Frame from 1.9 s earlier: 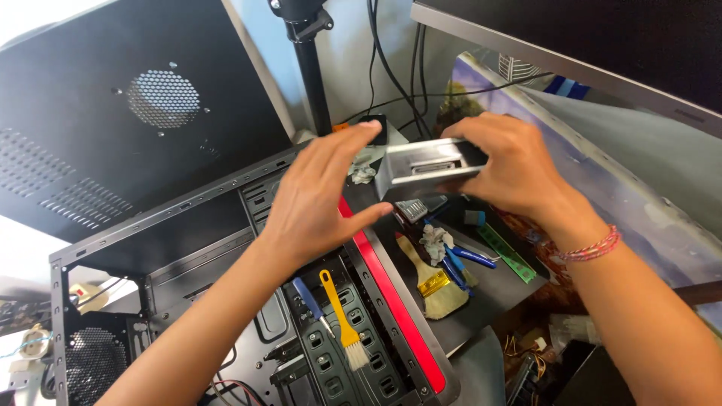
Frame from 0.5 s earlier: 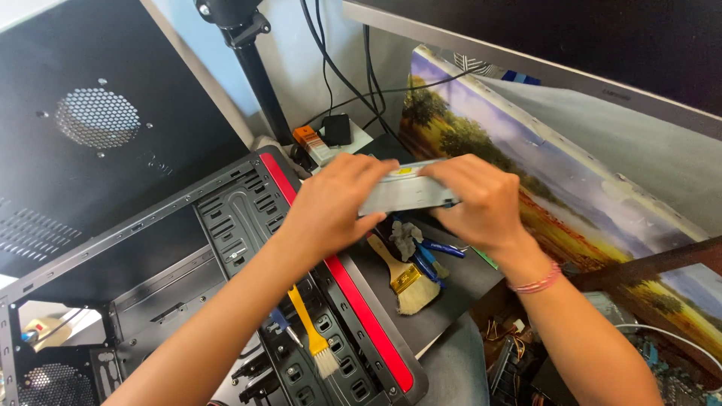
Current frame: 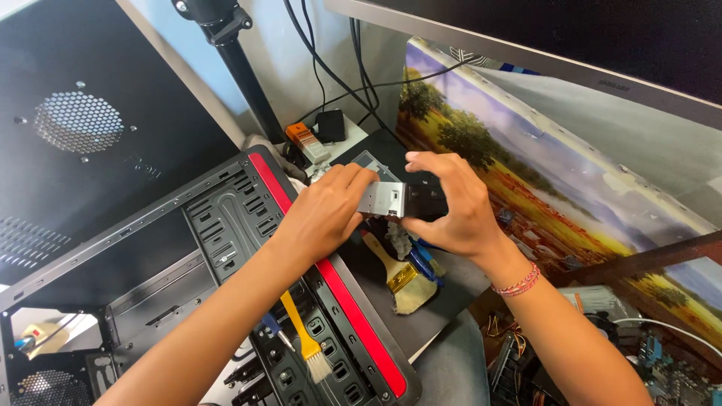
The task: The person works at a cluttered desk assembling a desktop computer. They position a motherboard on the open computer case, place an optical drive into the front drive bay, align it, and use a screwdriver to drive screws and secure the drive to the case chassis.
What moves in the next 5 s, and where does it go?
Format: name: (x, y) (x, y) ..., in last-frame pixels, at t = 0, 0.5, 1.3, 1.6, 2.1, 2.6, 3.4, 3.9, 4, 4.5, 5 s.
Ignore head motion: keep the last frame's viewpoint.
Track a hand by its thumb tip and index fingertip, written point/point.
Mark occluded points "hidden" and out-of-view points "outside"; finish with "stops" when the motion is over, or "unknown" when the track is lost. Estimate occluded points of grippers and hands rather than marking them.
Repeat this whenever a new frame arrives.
silver optical drive: (395, 198) (357, 172) (333, 186) (328, 185) (324, 182) (325, 185) (322, 193) (323, 194) (321, 190) (325, 194) (329, 198)
left hand: (361, 214)/(370, 180) (355, 192)/(351, 140) (185, 274)/(225, 275) (170, 271)/(223, 276) (160, 272)/(219, 278) (174, 272)/(219, 281) (184, 273)/(222, 273) (180, 272)/(217, 275) (179, 274)/(217, 276) (205, 282)/(219, 286) (207, 281)/(219, 284)
right hand: (403, 210)/(413, 162) (395, 176)/(379, 143) (356, 192)/(342, 159) (351, 190)/(338, 157) (346, 188)/(332, 154) (346, 194)/(330, 160) (340, 204)/(325, 174) (340, 204)/(324, 177) (339, 200)/(326, 173) (342, 203)/(323, 173) (346, 209)/(326, 180)

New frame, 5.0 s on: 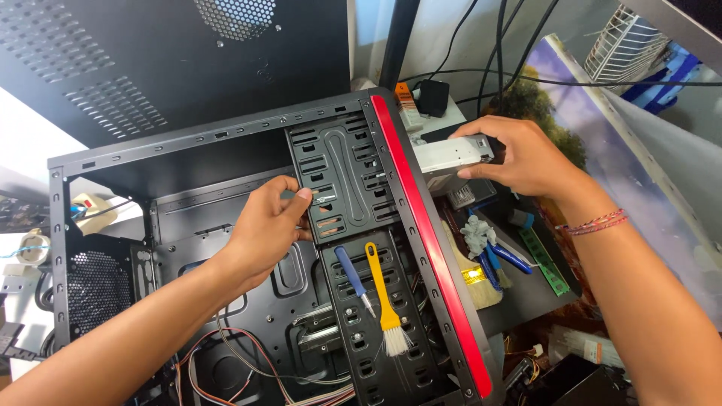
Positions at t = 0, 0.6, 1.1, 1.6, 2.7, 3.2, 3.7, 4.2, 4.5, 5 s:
silver optical drive: (448, 158) (447, 159) (449, 158) (445, 157) (448, 151) (445, 144) (435, 146) (430, 153) (434, 151) (425, 147)
left hand: (309, 191)/(313, 200) (311, 195)/(318, 199) (309, 190)/(294, 183) (326, 194)/(319, 192) (326, 199)/(326, 200) (328, 201)/(329, 202) (326, 201)/(326, 202) (324, 198)/(325, 201) (314, 181)/(311, 190) (326, 204)/(321, 165)
right hand: (462, 175)/(454, 139) (461, 176)/(448, 141) (451, 185)/(442, 142) (453, 177)/(443, 144) (456, 168)/(443, 137) (447, 164)/(437, 129) (426, 168)/(426, 121) (421, 166)/(419, 130) (438, 173)/(437, 125) (444, 147)/(444, 142)

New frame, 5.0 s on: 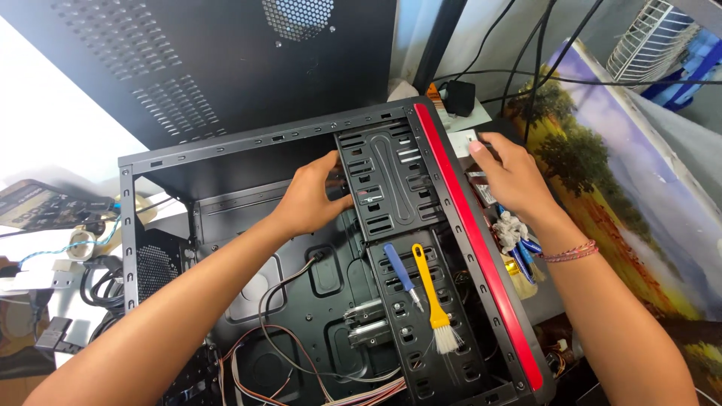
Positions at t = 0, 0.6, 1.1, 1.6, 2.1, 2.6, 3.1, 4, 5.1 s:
silver optical drive: (453, 144) (454, 146) (447, 144) (408, 158) (401, 157) (395, 162) (394, 160) (363, 158) (363, 158)
left hand: (358, 199)/(353, 161) (342, 181)/(346, 152) (348, 196)/(362, 140) (346, 192)/(361, 136) (350, 192)/(359, 157) (353, 194)/(359, 156) (354, 193)/(361, 155) (504, 165)/(507, 154) (506, 159)/(496, 152)
right hand: (474, 145)/(471, 140) (469, 150)/(468, 147) (474, 143)/(465, 143) (473, 146)/(453, 150) (467, 152)/(452, 147) (444, 152)/(431, 147) (455, 147)/(434, 148) (505, 193)/(499, 183) (497, 196)/(498, 191)

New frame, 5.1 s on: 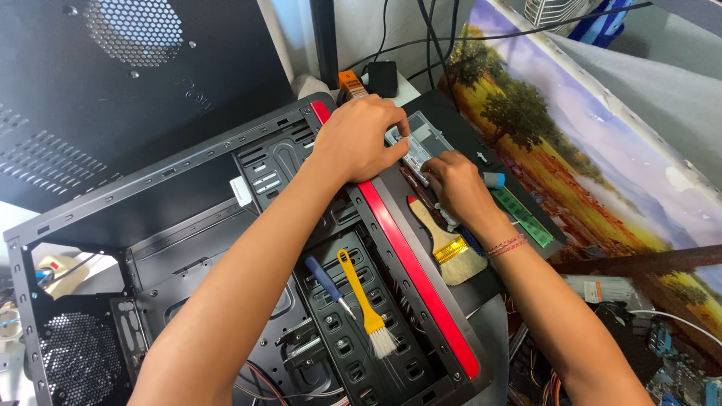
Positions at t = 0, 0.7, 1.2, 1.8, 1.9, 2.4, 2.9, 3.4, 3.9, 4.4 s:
silver optical drive: (282, 173) (282, 173) (282, 173) (291, 168) (290, 169) (296, 168) (296, 170) (291, 170) (289, 168) (284, 165)
left hand: (406, 145)/(397, 139) (403, 140)/(398, 135) (361, 130)/(363, 118) (227, 226)/(217, 199) (229, 224)/(216, 199) (240, 217)/(221, 199) stops
right hand: (425, 177)/(425, 172) (434, 179)/(426, 171) (392, 138)/(389, 117) (304, 138)/(345, 128) (300, 141)/(343, 144) (302, 148)/(334, 158) (306, 149)/(337, 164) (305, 149)/(333, 163) (303, 146)/(343, 156) (301, 144)/(343, 154)

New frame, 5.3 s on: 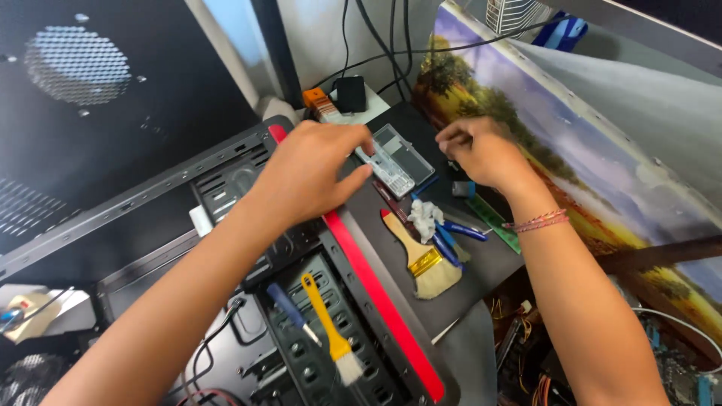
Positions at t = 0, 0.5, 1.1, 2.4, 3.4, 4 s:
left hand: (369, 173)/(367, 150) (393, 135)/(390, 134) (393, 127)/(390, 125) (387, 137)/(387, 132) (403, 155)/(398, 148) (338, 266)/(341, 246)
right hand: (444, 148)/(442, 140) (429, 148)/(420, 144) (421, 144)/(422, 138) (445, 157)/(439, 149) (427, 182)/(429, 175) (395, 267)/(384, 246)

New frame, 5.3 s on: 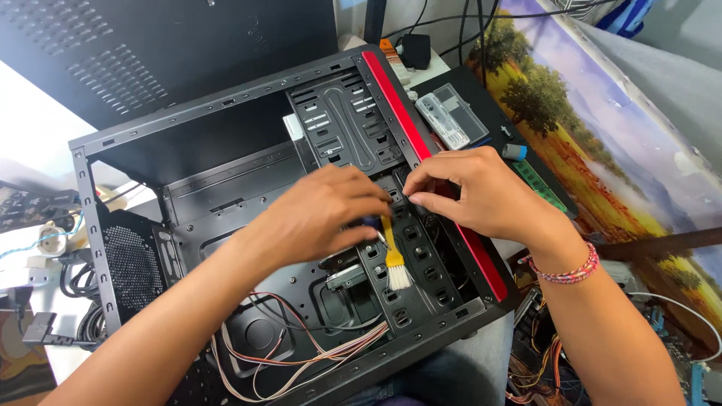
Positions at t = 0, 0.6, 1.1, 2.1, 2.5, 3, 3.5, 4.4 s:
small metal screw: (406, 196) (333, 138) (311, 125) stops
left hand: (375, 240)/(388, 213) (296, 159)/(291, 127) (299, 150)/(287, 103) stops
right hand: (414, 201)/(412, 187) (339, 140)/(336, 130) (317, 126)/(313, 119) (316, 126)/(318, 117) (315, 128)/(313, 119) (317, 129)/(318, 126) (322, 133)/(324, 127) (324, 135)/(321, 131)

